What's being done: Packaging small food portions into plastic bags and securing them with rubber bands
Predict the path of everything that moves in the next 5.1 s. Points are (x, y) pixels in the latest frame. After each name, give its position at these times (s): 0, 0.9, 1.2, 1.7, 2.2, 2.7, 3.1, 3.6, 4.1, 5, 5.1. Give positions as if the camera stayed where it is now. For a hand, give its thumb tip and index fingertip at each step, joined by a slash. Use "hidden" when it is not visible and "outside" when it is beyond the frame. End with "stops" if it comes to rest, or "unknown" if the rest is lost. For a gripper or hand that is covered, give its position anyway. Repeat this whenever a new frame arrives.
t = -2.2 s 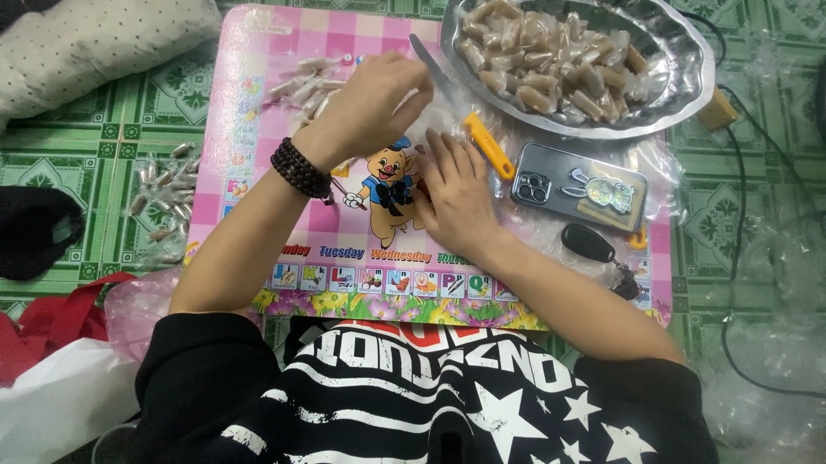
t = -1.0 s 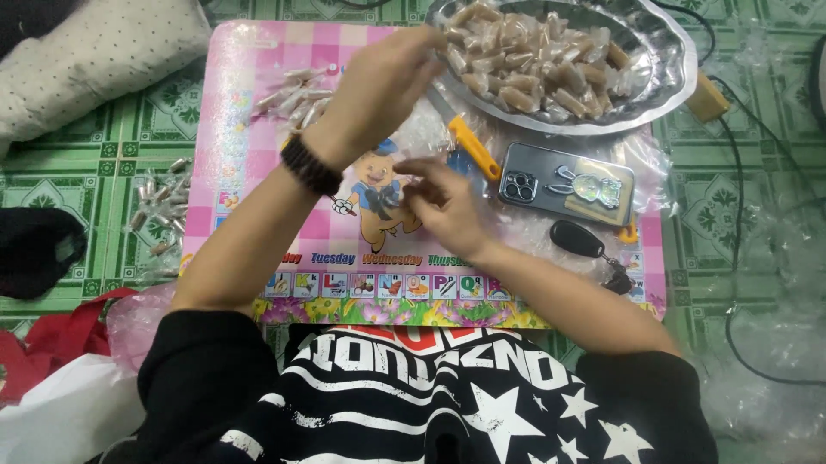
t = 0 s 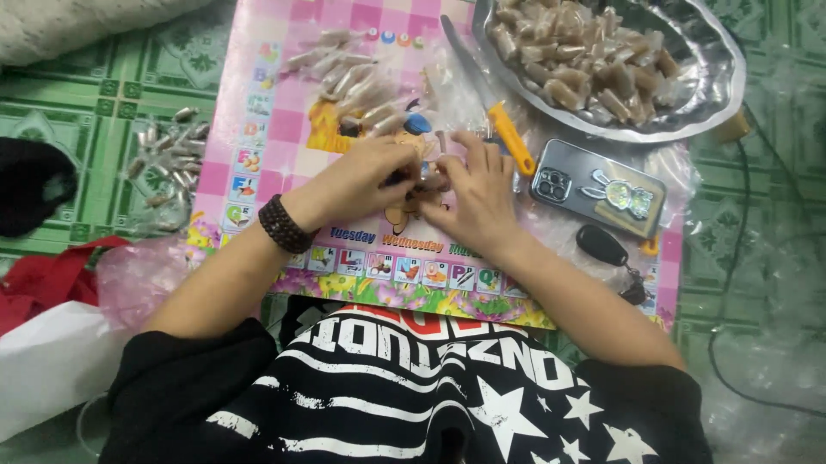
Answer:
brown candy piece in clear wrap: (427, 179) (433, 168) (428, 175) (426, 175) (429, 167) (429, 170) (427, 169) (427, 168) (431, 162) (436, 182) (434, 189)
left hand: (409, 187)/(413, 173) (423, 187)/(432, 171) (425, 199)/(429, 170) (413, 168)/(429, 156) (414, 171)/(417, 172) (421, 176)/(421, 166) (416, 164)/(417, 164) (417, 164)/(417, 163) (421, 157)/(423, 155) (433, 182)/(421, 184) (432, 166)/(413, 199)
right hand: (423, 200)/(441, 167) (444, 172)/(439, 163) (436, 188)/(438, 173) (434, 173)/(433, 174) (432, 171)/(434, 171) (430, 176)/(431, 173) (429, 174)/(429, 167) (429, 172)/(430, 162) (437, 165)/(433, 156) (450, 191)/(435, 178) (442, 195)/(433, 160)

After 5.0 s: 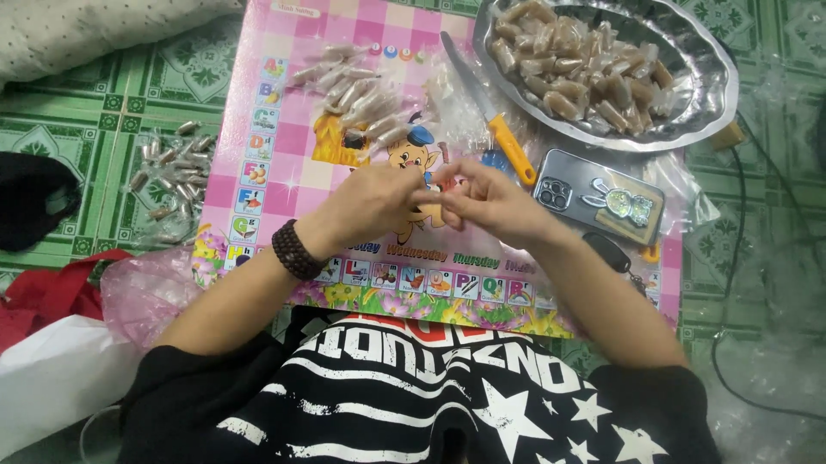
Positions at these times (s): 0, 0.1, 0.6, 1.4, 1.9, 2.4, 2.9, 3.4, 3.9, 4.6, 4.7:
brown candy piece in clear wrap: (432, 192) (430, 198) (441, 198) (428, 187) (434, 194) (433, 195) (421, 190) (395, 141) hidden hidden hidden
left hand: (429, 192)/(418, 194) (428, 177)/(410, 209) (426, 213)/(437, 187) (426, 179)/(416, 191) (418, 193)/(436, 174) (419, 191)/(437, 167) (414, 173)/(419, 194) (390, 149)/(395, 145) (447, 85)/(467, 66) (498, 68)/(504, 59) (493, 69)/(497, 59)
right hand: (446, 200)/(431, 188) (438, 204)/(429, 171) (450, 182)/(460, 223) (440, 195)/(428, 193) (448, 185)/(445, 205) (450, 169)/(467, 220) (428, 197)/(424, 183) (436, 183)/(421, 206) (421, 233)/(413, 225) (419, 232)/(414, 225) (421, 225)/(414, 220)

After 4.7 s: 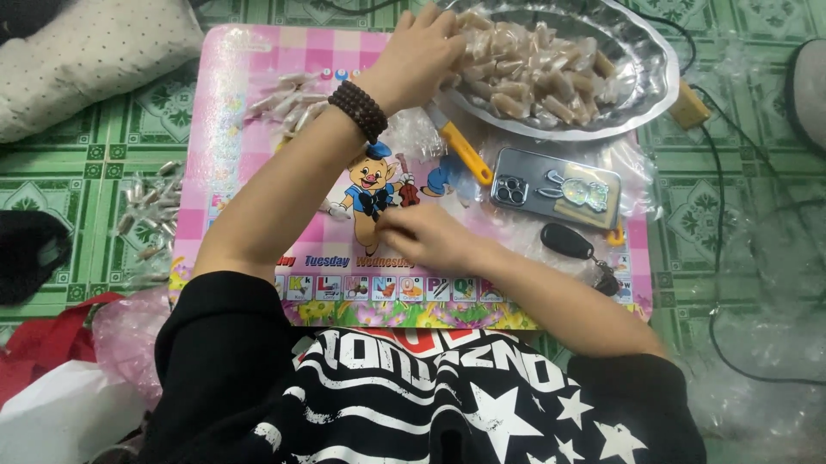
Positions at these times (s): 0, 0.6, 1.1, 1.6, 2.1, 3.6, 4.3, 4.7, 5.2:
brown candy piece in clear wrap: hidden (401, 171) (383, 186) (383, 187) (388, 195) (395, 190) (397, 187) (397, 187) (391, 192)
clear plastic wrapper: hidden (391, 122) (395, 97) (368, 184) (389, 189) (399, 183) (399, 182) (396, 184) hidden
left hand: (448, 76)/(449, 66) (376, 129)/(395, 115) (388, 67)/(388, 71) (370, 204)/(369, 185) (374, 219)/(380, 199) (394, 195)/(387, 191) (388, 192)/(388, 184) (385, 189)/(389, 178) (379, 191)/(385, 192)
right hand: (388, 235)/(381, 231) (412, 172)/(404, 158) (398, 199)/(398, 181) (392, 192)/(393, 187) (389, 218)/(391, 203) (403, 199)/(403, 193) (400, 193)/(404, 187) (405, 188)/(403, 174) (404, 193)/(403, 186)

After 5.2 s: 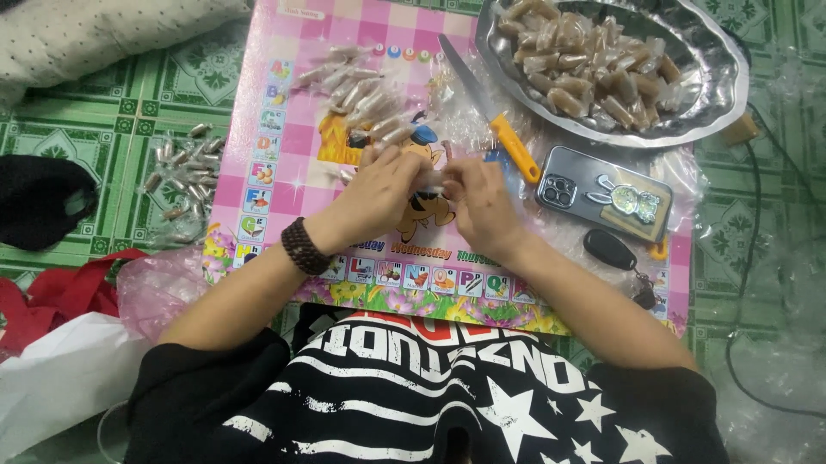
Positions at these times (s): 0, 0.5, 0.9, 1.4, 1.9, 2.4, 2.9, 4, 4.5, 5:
brown candy piece in clear wrap: (431, 179) (423, 184) (425, 184) (431, 183) (429, 177) (438, 197) (440, 186) (432, 183) (433, 181) (444, 189)
left hand: (418, 177)/(424, 178) (421, 194)/(424, 170) (427, 198)/(428, 168) (431, 190)/(432, 171) (415, 158)/(426, 162) (427, 198)/(430, 185) (422, 188)/(440, 156) (419, 168)/(426, 190) (422, 173)/(420, 185) (429, 199)/(445, 176)
right hand: (445, 181)/(444, 174) (440, 193)/(429, 173) (434, 189)/(440, 184) (448, 186)/(432, 190) (440, 190)/(429, 160) (454, 188)/(450, 219) (455, 184)/(442, 189) (442, 188)/(434, 168) (445, 181)/(429, 167) (460, 167)/(456, 210)

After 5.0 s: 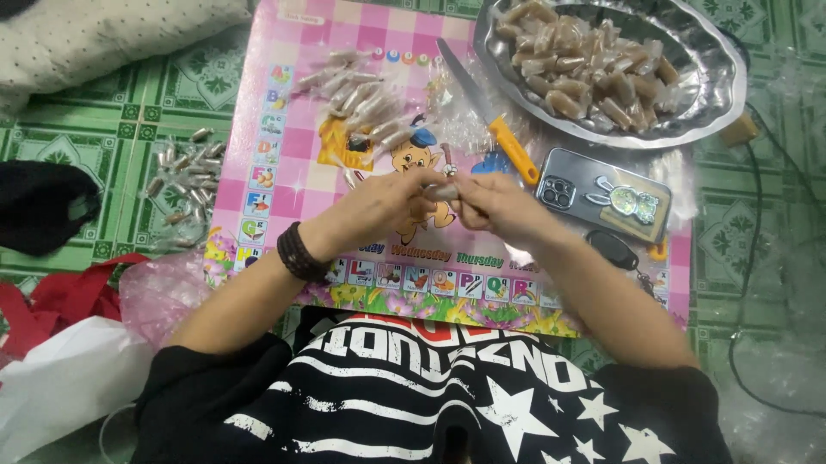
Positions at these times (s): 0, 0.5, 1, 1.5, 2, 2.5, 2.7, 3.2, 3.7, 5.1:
brown candy piece in clear wrap: (443, 191) (438, 185) (394, 136) hidden hidden hidden hidden hidden hidden hidden
clear plastic wrapper: hidden hidden hidden (451, 120) (445, 176) (443, 175) (437, 176) (436, 169) (444, 168) (435, 175)
left hand: (427, 201)/(444, 178) (421, 187)/(444, 168) (400, 139)/(390, 115) (425, 100)/(424, 114) (441, 176)/(439, 162) (416, 173)/(419, 172) (393, 157)/(402, 153) (411, 171)/(420, 170) (513, 51)/(520, 27) (423, 199)/(426, 182)
right hand: (458, 169)/(454, 211) (452, 189)/(445, 180) (430, 212)/(437, 216) (426, 217)/(436, 219) (432, 204)/(440, 148) (460, 181)/(461, 146) (454, 183)/(452, 148) (440, 198)/(437, 180) (433, 210)/(438, 176) (439, 213)/(435, 176)

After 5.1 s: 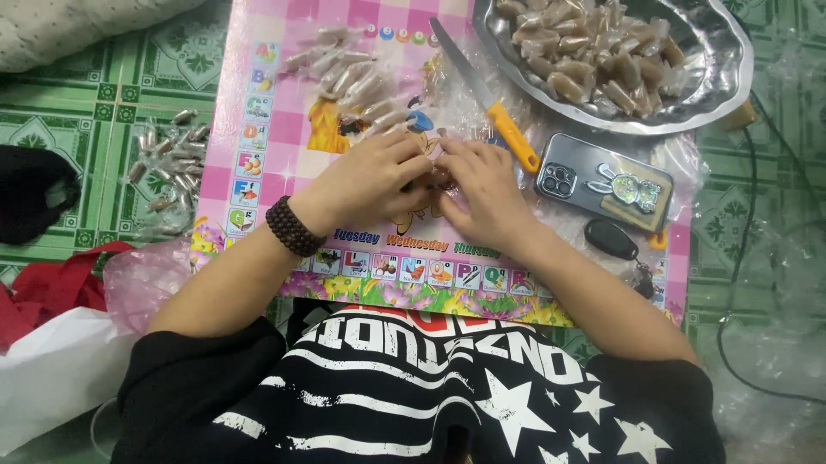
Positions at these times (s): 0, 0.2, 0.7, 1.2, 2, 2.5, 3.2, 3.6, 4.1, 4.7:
left hand: (424, 185)/(428, 168) (423, 205)/(425, 168) (432, 195)/(424, 172) (420, 167)/(426, 162) (424, 185)/(423, 174) (429, 179)/(428, 167) (430, 174)/(426, 166) (430, 175)/(425, 165) (425, 168)/(418, 166) (430, 163)/(423, 156)
right hand: (439, 200)/(436, 162) (435, 207)/(437, 165) (444, 188)/(438, 168) (446, 178)/(444, 170) (460, 175)/(447, 165) (443, 190)/(438, 174) (439, 182)/(436, 173) (442, 183)/(436, 170) (437, 180)/(430, 162) (447, 171)/(439, 157)

